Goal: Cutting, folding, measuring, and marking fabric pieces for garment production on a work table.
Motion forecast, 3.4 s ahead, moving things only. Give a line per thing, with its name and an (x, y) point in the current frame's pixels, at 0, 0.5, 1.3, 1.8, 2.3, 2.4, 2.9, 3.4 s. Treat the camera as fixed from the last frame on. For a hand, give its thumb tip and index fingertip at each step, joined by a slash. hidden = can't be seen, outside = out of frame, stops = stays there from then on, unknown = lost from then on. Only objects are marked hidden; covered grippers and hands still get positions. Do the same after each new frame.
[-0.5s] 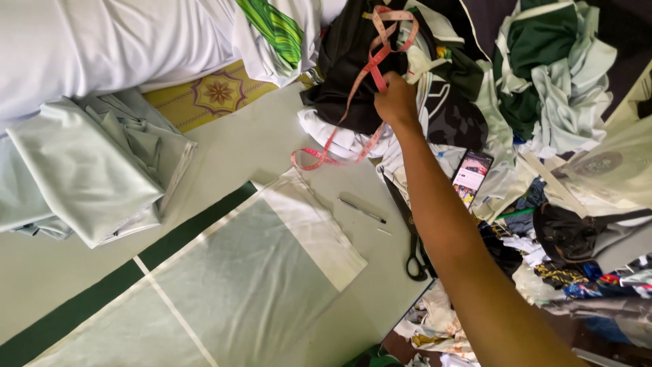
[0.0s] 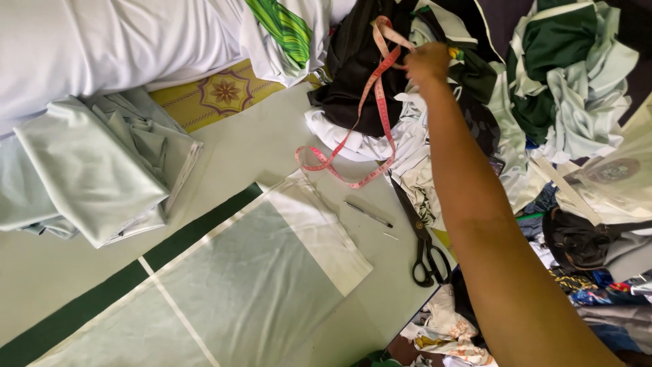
pink measuring tape: (375, 97) (372, 199) (344, 232) (349, 228) (348, 242) (348, 240) (354, 239) (353, 243)
right hand: (421, 50)/(418, 51) (319, 278)/(315, 280) (346, 266)/(342, 264) (343, 265)/(343, 261) (347, 274)/(353, 272) (347, 274)/(354, 271) (345, 271)/(351, 269) (341, 271)/(349, 267)

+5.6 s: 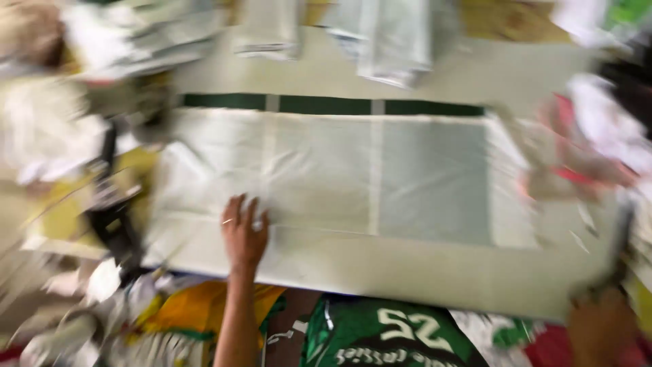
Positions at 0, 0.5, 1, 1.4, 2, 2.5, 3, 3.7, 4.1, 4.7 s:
large black tailor's scissors: (619, 260) (546, 290) (478, 317) (428, 337) (381, 281) (382, 276) (382, 253) (382, 219) (382, 198) (383, 159)
left hand: (263, 210)/(256, 198) (261, 211)/(246, 197) (263, 212)/(247, 194) (263, 209)/(247, 194) (262, 208)/(250, 194) (263, 208)/(250, 194) (262, 207)/(249, 193) (261, 203)/(247, 188) stops

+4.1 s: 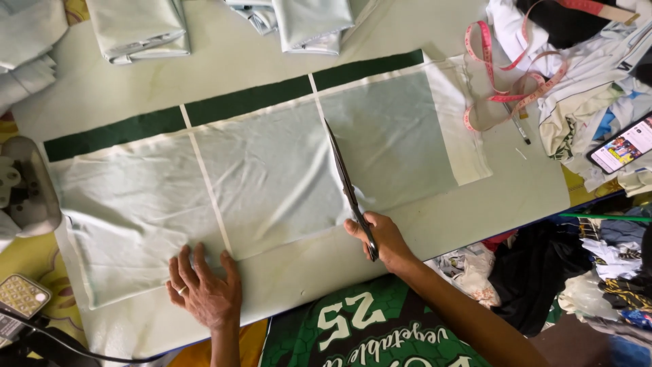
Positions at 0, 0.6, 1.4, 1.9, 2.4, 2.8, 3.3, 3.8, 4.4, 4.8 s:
large black tailor's scissors: (352, 199) (339, 159) (338, 149) (337, 221) (276, 329) (233, 312) (232, 316) (224, 291) (218, 268) (208, 247)
left hand: (221, 254)/(198, 246) (219, 252)/(196, 245) (223, 257)/(199, 250) (200, 266)/(181, 258) (173, 273)/(154, 262) (170, 272)/(152, 262) (167, 273)/(149, 263) stops
right hand: (344, 220)/(355, 231) (329, 180)/(353, 193) (326, 163)/(348, 178) (327, 251)/(341, 264) outside (217, 350)/(235, 357) (212, 353)/(233, 365) (204, 322)/(230, 344) (197, 295)/(227, 309) (187, 274)/(218, 288)

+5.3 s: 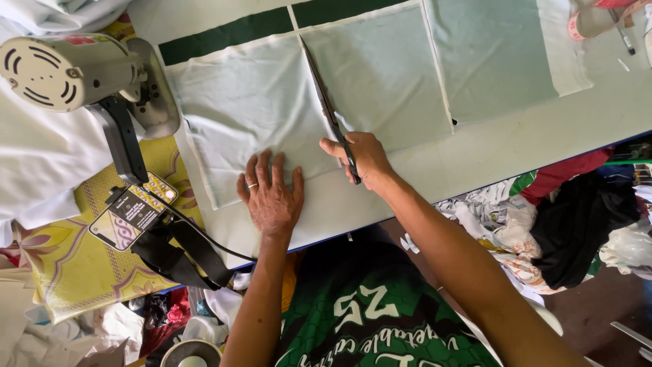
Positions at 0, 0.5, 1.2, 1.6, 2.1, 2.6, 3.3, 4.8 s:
pale fabric panel with green band and wide white margin: (504, 49) (504, 49) (504, 49) (504, 49) (505, 46) (491, 84) (507, 68) (559, 39)
pale fabric panel with green band: (375, 76) (375, 76) (375, 76) (358, 62) (340, 51) stops
pale fabric panel with green band: (248, 104) (248, 104) (236, 116) (248, 123) stops
large black tailor's scissors: (332, 120) (324, 92) (459, 96) (633, 102) outside stops
left hand: (295, 168)/(280, 156) (296, 170)/(281, 157) (281, 164)/(270, 154) (400, 104)/(389, 86) (476, 125)/(464, 95) (427, 64)/(426, 33) (455, 104)/(453, 68) (424, 54)/(422, 32)
right hand: (318, 140)/(343, 157) (310, 111)/(333, 130) (452, 128)/(470, 134) (616, 134)/(631, 140) (556, 113)/(561, 99) (486, 58)/(482, 35) (510, 56)/(516, 28) (522, 77)/(529, 55)

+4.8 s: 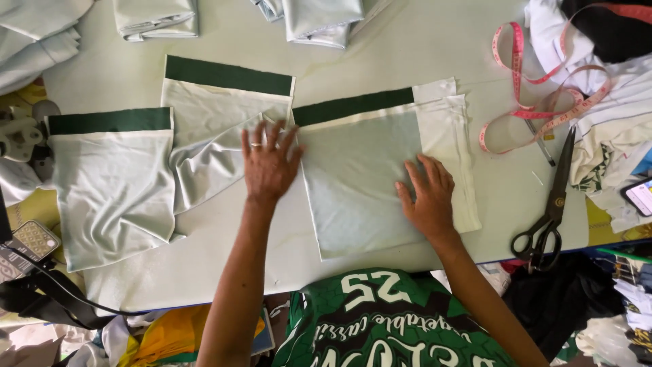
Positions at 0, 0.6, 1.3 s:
pale fabric panel with green band: (224, 127) (255, 151) (366, 208)
left hand: (300, 146)/(295, 127) (208, 156)/(208, 148) (334, 191)/(321, 182)
right hand: (398, 183)/(407, 163) (391, 190)/(397, 176) (421, 223)/(423, 218)

